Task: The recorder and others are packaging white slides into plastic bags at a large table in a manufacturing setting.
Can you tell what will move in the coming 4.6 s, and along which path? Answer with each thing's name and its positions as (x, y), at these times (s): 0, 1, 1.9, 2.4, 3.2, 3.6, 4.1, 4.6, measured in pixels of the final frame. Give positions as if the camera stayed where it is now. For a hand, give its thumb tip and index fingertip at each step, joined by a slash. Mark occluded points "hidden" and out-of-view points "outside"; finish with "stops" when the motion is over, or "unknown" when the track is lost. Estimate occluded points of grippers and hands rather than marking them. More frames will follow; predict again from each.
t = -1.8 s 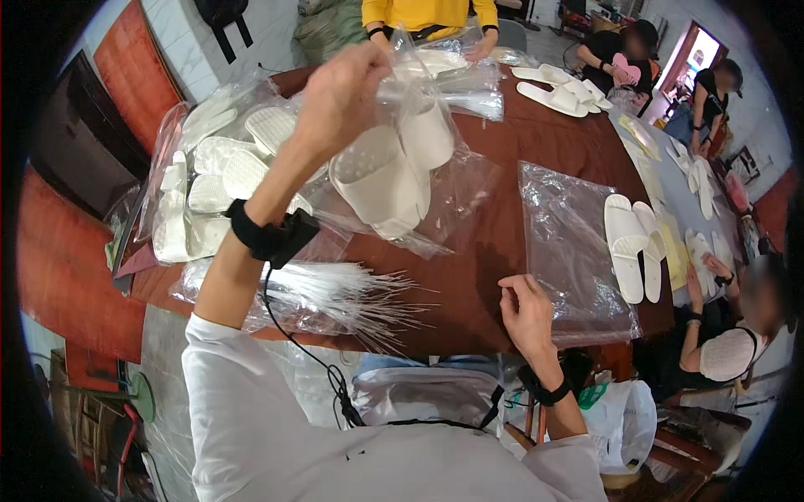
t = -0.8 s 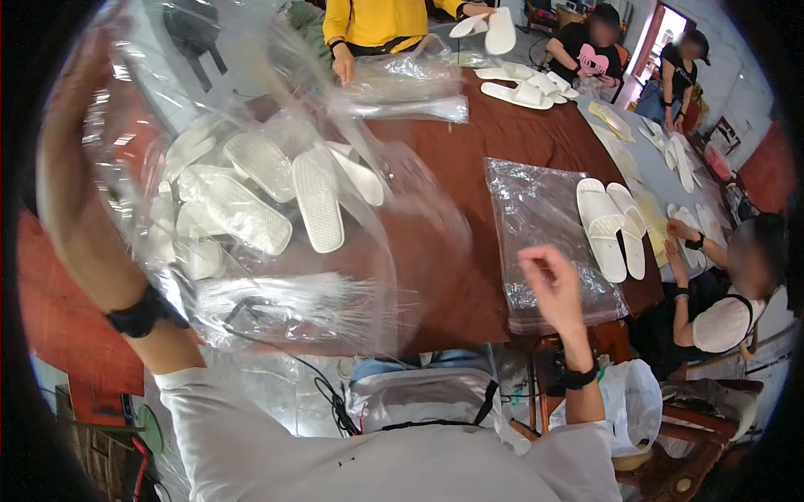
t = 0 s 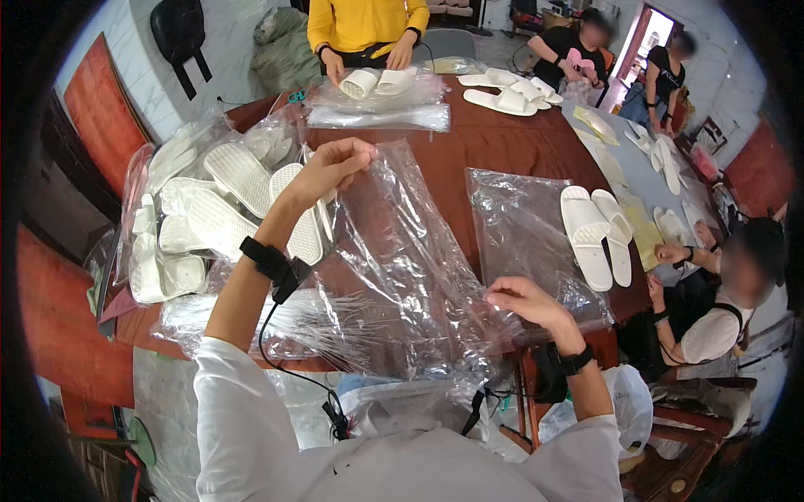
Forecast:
clear plastic bag: (408, 264) (457, 275) (502, 259) (508, 259) (516, 245) stops
pair of white slides: (305, 211) (305, 211) (305, 211) (305, 211) (305, 211) (304, 207) (302, 205) (329, 225)
left hand: (365, 152)/(373, 154) (444, 153)/(436, 160) (427, 175)/(423, 180) (436, 189)/(411, 160) (469, 192)/(440, 150) (313, 223)/(277, 199) (333, 239)/(278, 210) (318, 246)/(347, 233)
right hand: (489, 299)/(487, 300) (558, 307)/(564, 313) (586, 291)/(588, 302) (583, 226)/(580, 235) (593, 244)/(593, 242) (486, 270)/(483, 260) (335, 240)/(349, 223) (393, 230)/(394, 213)

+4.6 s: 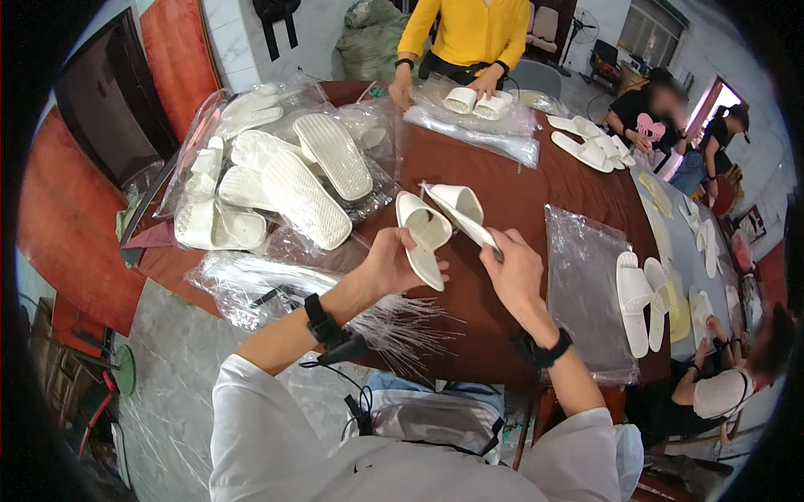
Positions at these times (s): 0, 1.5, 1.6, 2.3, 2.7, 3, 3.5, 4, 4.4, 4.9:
pair of white slides: (441, 228) (469, 307) (470, 307) (470, 310) (466, 312) (468, 311) (467, 313) (466, 318) (472, 318) (479, 317)
left hand: (412, 244)/(436, 238) (461, 269)/(448, 254) (462, 271)/(450, 257) (468, 266)/(465, 265) (471, 271)/(473, 268) (474, 273)/(474, 270) (476, 268)/(475, 264) (476, 270)/(474, 267) (471, 272)/(470, 257) (429, 307)/(434, 266)
right hand: (487, 249)/(490, 234) (492, 387)/(498, 363) (492, 388)/(498, 364) (492, 393)/(496, 370) (517, 307)/(517, 297) (502, 272)/(502, 264) (492, 271)/(493, 269) (495, 271)/(496, 269) (513, 279)/(515, 269) (454, 329)/(475, 318)

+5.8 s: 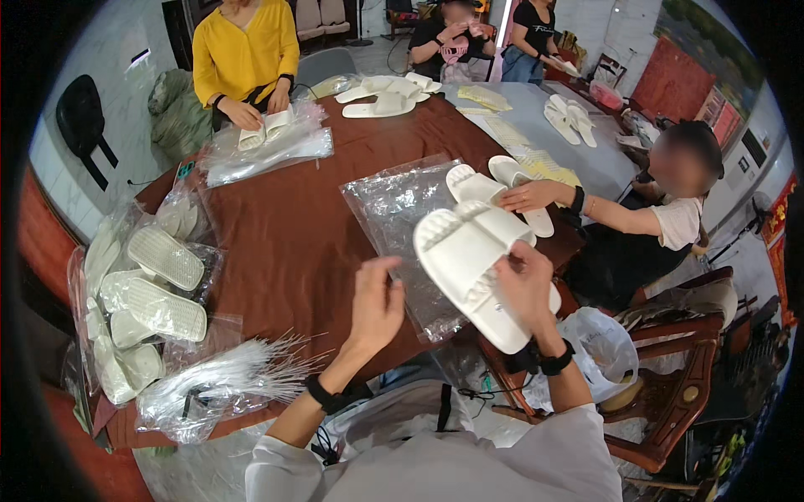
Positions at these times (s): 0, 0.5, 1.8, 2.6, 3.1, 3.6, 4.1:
pair of white slides: (484, 270) (532, 269) (520, 219) stops
clear plastic bag: (167, 284) (167, 284) (167, 284) (179, 270) (198, 251) (272, 236) (278, 244)
pair of white slides: (165, 284) (165, 284) (163, 289) (174, 269) (208, 268) (309, 269) (311, 261)
left hand: (399, 286)/(398, 261) (442, 330)/(442, 294) (192, 286)/(170, 276) (154, 281)/(156, 289) (171, 188)/(172, 189) (298, 226)/(295, 221) (336, 363)/(337, 339)
right hand: (499, 258)/(501, 257) (546, 258)/(552, 261) (403, 328)/(397, 321) (400, 330)/(392, 322) (379, 336)/(370, 327) (382, 334)/(374, 315) (351, 326)/(356, 281)

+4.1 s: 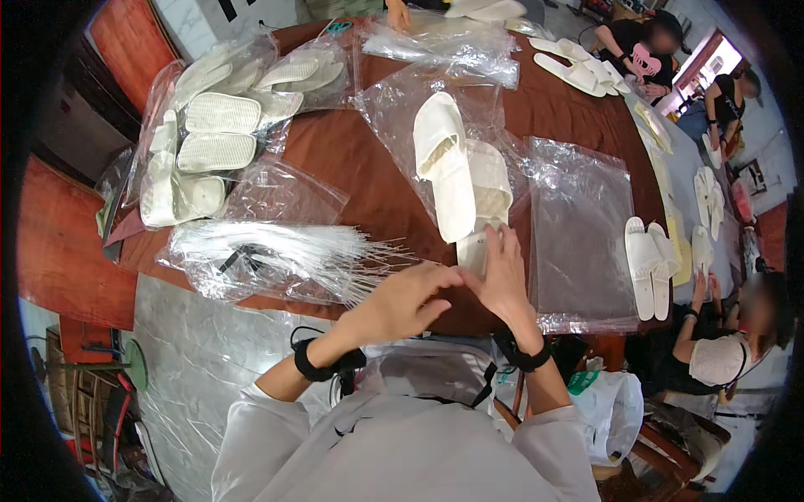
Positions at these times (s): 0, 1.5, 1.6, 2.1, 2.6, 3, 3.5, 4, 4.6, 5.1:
clear plastic bag: (433, 144) (419, 146) (418, 146) (412, 148) (410, 148) (405, 151) (418, 154) (401, 174) (410, 161) (408, 126)
pair of white slides: (462, 182) (446, 214) (446, 213) (442, 215) (435, 214) (429, 213) (441, 218) (488, 312) (472, 291) (451, 257)
left hand: (443, 302)/(459, 280) (431, 284)/(428, 220) (427, 267)/(426, 215) (401, 277)/(415, 237) (405, 288)/(407, 241) (367, 188)/(365, 162) (365, 163)/(365, 156) (345, 163)/(341, 147) (386, 87)/(363, 69) (358, 41)/(345, 43)
right hand: (462, 266)/(491, 227) (448, 250)/(460, 212) (449, 247)/(461, 212) (432, 226)/(450, 214) (430, 203)/(449, 214) (412, 209)/(441, 202) (426, 199)/(443, 215) (502, 317)/(510, 296) (483, 301)/(493, 282) (446, 252)/(454, 237)

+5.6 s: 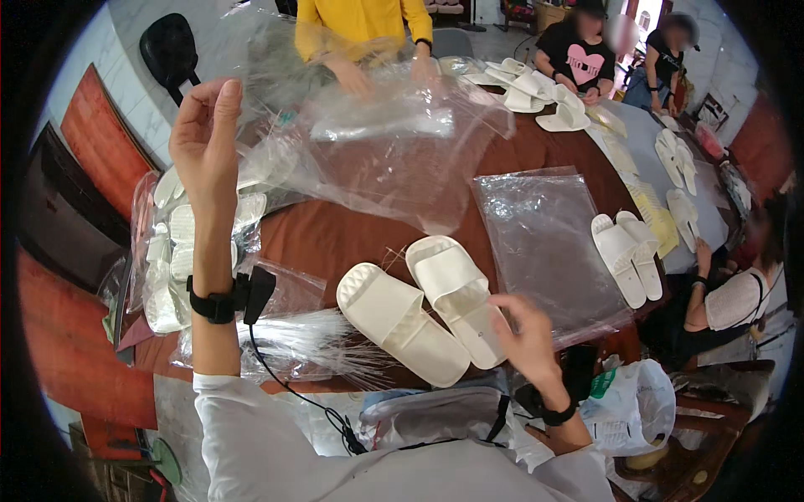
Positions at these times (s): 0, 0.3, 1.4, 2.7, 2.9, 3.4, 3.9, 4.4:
clear plastic bag: (377, 132) (406, 158) (515, 278) (538, 254) (538, 254) (540, 252) (551, 257) (545, 252)
left hand: (232, 89)/(235, 85) (249, 87)/(260, 87) (452, 178)/(440, 187) (526, 285)/(541, 244) (522, 299)/(537, 259) (519, 298)/(536, 259) (550, 298)/(561, 261) (442, 308)/(446, 261)
right hand: (490, 322)/(490, 311) (583, 272)/(616, 247) (618, 304)/(614, 302) (612, 269)/(616, 246) (579, 266)/(584, 251) (610, 253)/(613, 263) (623, 252)/(620, 261) (604, 274)/(607, 266)

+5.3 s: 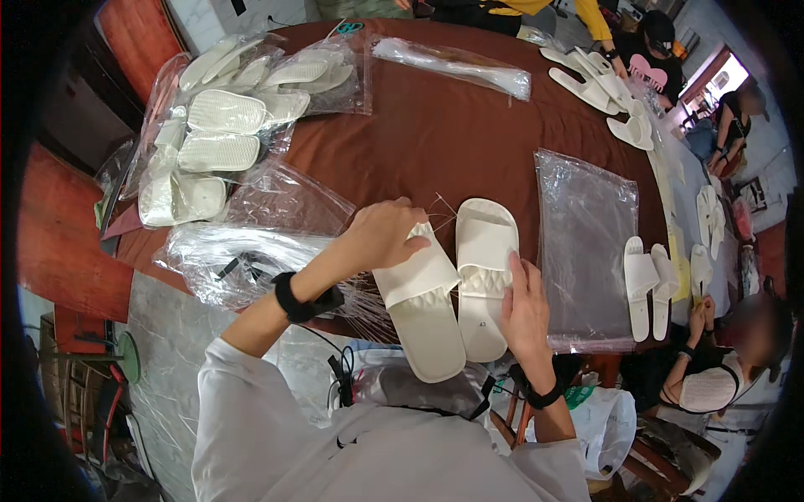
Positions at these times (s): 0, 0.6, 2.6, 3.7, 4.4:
pair of white slides: (452, 289) (449, 289) (451, 288) (573, 310) (659, 230)
left hand: (422, 245)/(421, 222) (429, 227)/(420, 218) (394, 224)/(399, 198) (491, 336)/(505, 310) (517, 352)/(545, 326)
right hand: (510, 292)/(517, 254) (514, 287)/(513, 255) (476, 297)/(487, 278) (614, 311)/(616, 288) (673, 226)/(675, 230)

